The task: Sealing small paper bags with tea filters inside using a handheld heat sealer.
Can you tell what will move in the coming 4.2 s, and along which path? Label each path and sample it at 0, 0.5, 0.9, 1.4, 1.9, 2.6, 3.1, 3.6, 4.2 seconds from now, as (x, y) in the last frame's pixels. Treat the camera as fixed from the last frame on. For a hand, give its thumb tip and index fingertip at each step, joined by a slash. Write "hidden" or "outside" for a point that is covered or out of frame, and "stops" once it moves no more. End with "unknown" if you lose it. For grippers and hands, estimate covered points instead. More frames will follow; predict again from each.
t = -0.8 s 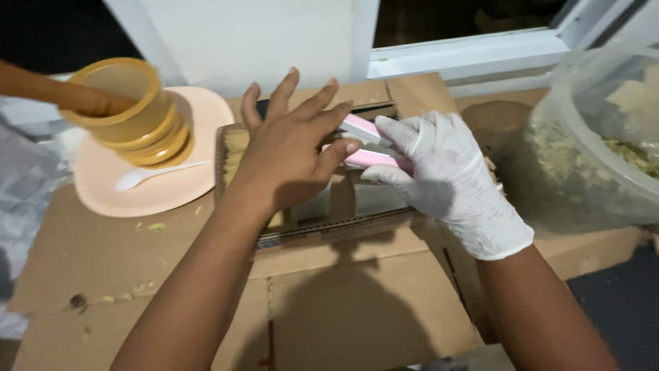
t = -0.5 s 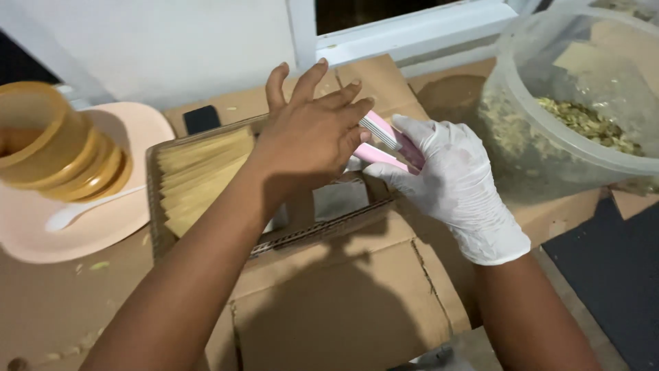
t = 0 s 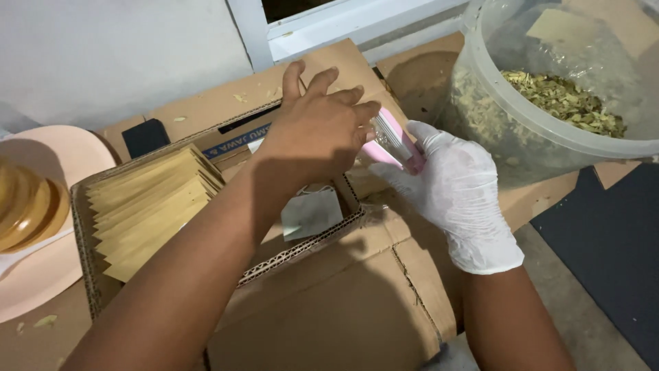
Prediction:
small brown paper bag: hidden (365, 123) (365, 123) (365, 123) (365, 123) (365, 123) (365, 123) (365, 123) (383, 155)
left hand: (366, 137)/(378, 110) (363, 161)/(347, 165) (367, 173)/(340, 173) (373, 180)/(363, 182) (378, 164)/(367, 170) (391, 165)/(374, 166) (379, 159)/(367, 157) (393, 166)/(383, 169) (391, 172)/(374, 176)
right hand: (370, 167)/(401, 141) (361, 175)/(406, 173) (369, 171)/(405, 173) (397, 167)/(405, 146) (395, 188)/(396, 182) (407, 171)/(405, 168) (395, 189)/(392, 186) (401, 183)/(387, 166) (389, 197)/(381, 176)

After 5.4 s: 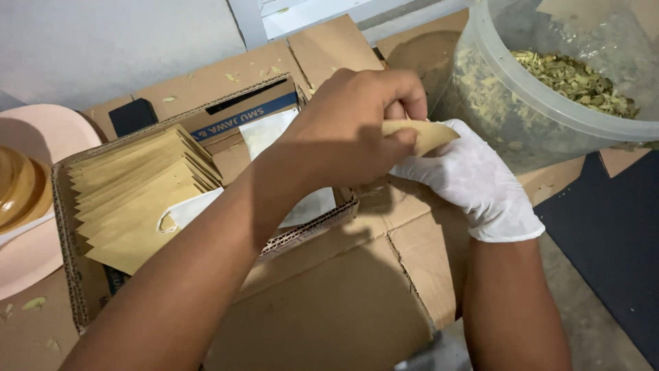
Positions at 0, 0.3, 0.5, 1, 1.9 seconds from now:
small brown paper bag: (417, 137) (418, 115) (384, 102) (271, 156) (103, 157)
left hand: (408, 139)/(414, 131) (421, 93)/(417, 72) (379, 67)/(362, 27) (223, 195)/(210, 155) (78, 206)/(64, 166)
right hand: (391, 169)/(388, 141) (384, 163)/(384, 127) (385, 155)/(380, 133) (309, 151)/(310, 88) (135, 216)/(103, 153)

